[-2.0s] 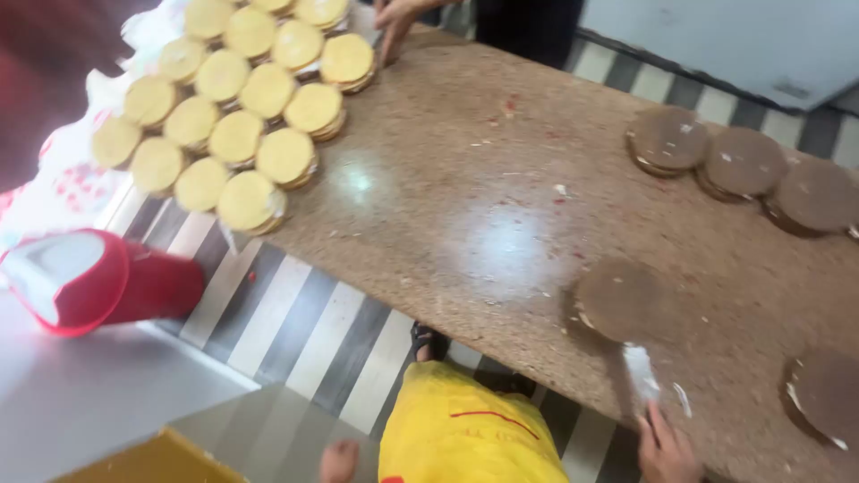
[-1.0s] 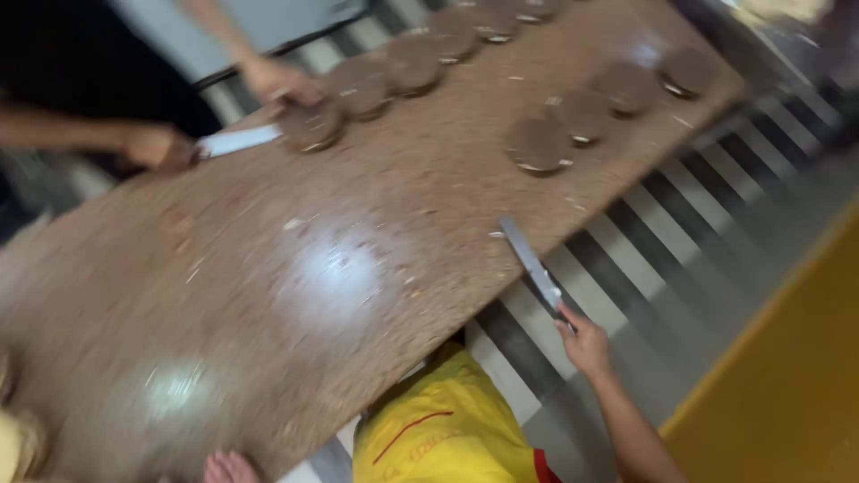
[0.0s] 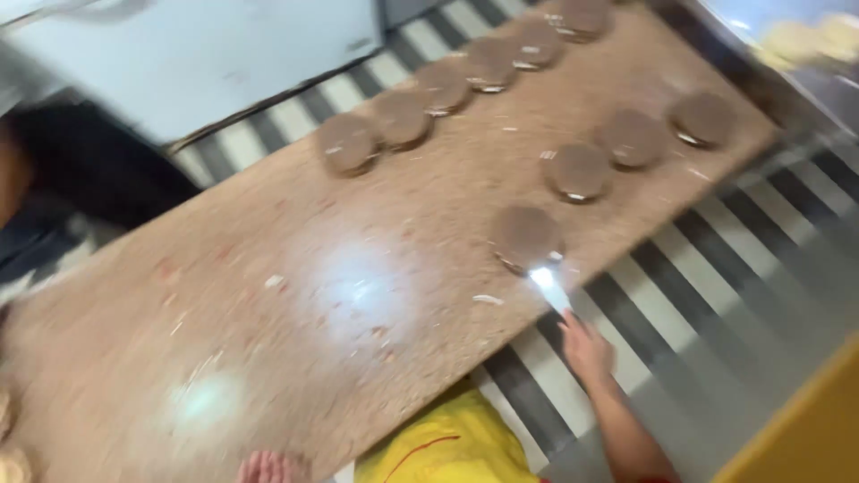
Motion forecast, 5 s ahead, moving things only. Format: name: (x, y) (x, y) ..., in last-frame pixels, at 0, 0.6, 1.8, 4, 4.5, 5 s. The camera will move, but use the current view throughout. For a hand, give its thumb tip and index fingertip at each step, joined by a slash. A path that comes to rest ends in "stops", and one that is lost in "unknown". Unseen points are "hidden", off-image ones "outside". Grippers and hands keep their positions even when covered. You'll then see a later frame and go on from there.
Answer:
metal icing spatula with black handle: (552, 291) (467, 299) (591, 254) (586, 244) (601, 202) (610, 220)
round chocolate layer cake: (525, 237) (371, 293) hidden hidden hidden outside
round chocolate layer cake: (632, 138) (632, 138) (632, 138) (632, 138) (632, 138) (577, 154)
left hand: (247, 464)/(261, 456) outside (233, 416)/(248, 410) (256, 421)/(271, 431) unknown
right hand: (560, 327)/(562, 312) (493, 326)/(485, 312) (589, 299)/(600, 284) (579, 296)/(593, 279) (590, 223)/(604, 212) (616, 254)/(622, 241)

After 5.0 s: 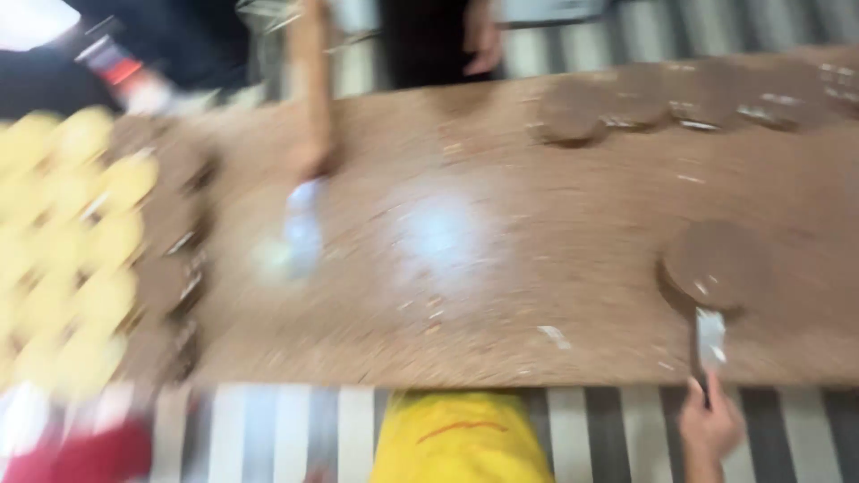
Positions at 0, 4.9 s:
metal icing spatula with black handle: (710, 342) (710, 212)
round chocolate layer cake: (711, 266) (78, 170)
round chocolate layer cake: (778, 91) (676, 65)
right hand: (689, 378)/(706, 371) (706, 253)/(715, 241)

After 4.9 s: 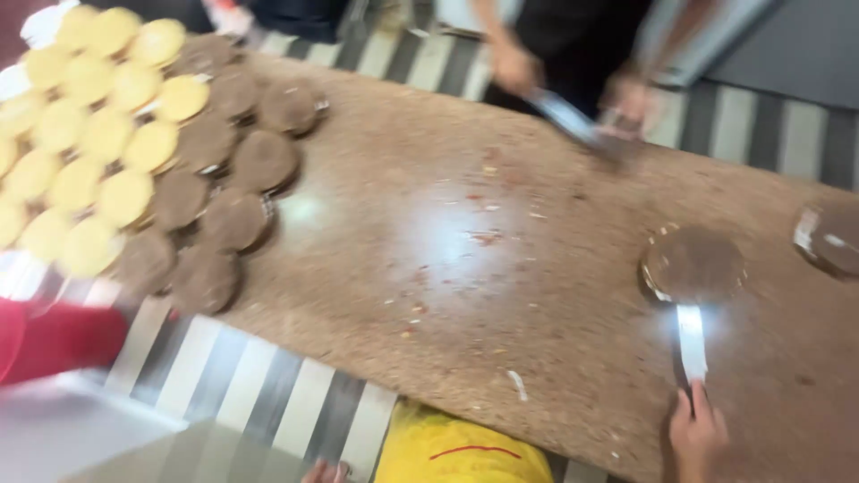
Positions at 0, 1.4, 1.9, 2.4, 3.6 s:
metal icing spatula with black handle: (693, 346) (675, 298) (677, 242) (623, 321) (361, 346)
round chocolate layer cake: (693, 264) hidden hidden (117, 244) (117, 244)
round chocolate layer cake: (832, 239) (832, 239) (832, 239) (633, 239) (278, 198)
right hand: (676, 385)/(688, 376) (644, 337)/(662, 332) (649, 265)/(670, 259) (601, 361)/(618, 352) (390, 406)/(394, 380)

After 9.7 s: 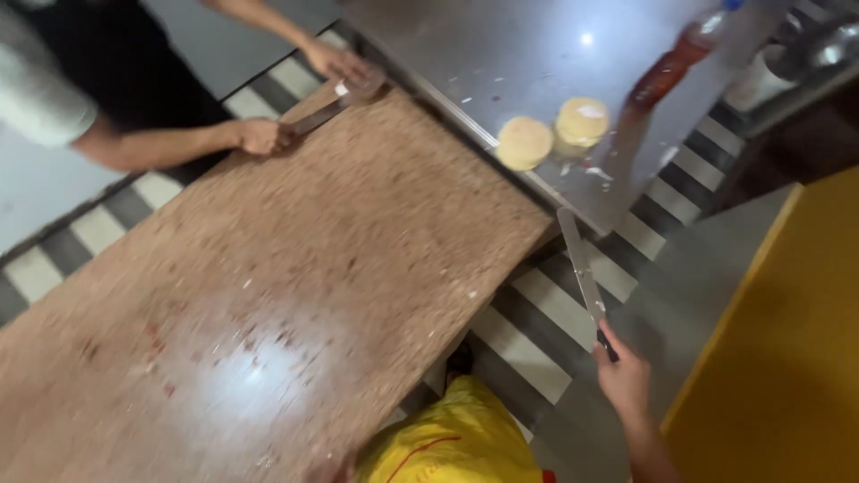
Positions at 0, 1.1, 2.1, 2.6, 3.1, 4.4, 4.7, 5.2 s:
metal icing spatula with black handle: (585, 279) (586, 224) (477, 276) (287, 411) outside outside outside (310, 453)
small yellow layer cake: (523, 142) (592, 154) (434, 251) (209, 432) outside outside outside hidden
small yellow layer cake with cream spot: (581, 122) (593, 107) (377, 232) (150, 443) outside outside outside hidden
left hand: (340, 451)/(345, 446) (574, 156)/(574, 116) (424, 267)/(385, 247) (199, 459)/(146, 470) outside outside outside outside/(120, 479)
right hand: (596, 342)/(602, 318) (575, 262)/(585, 241) (484, 297)/(470, 279) (322, 413)/(294, 410) outside outside outside outside

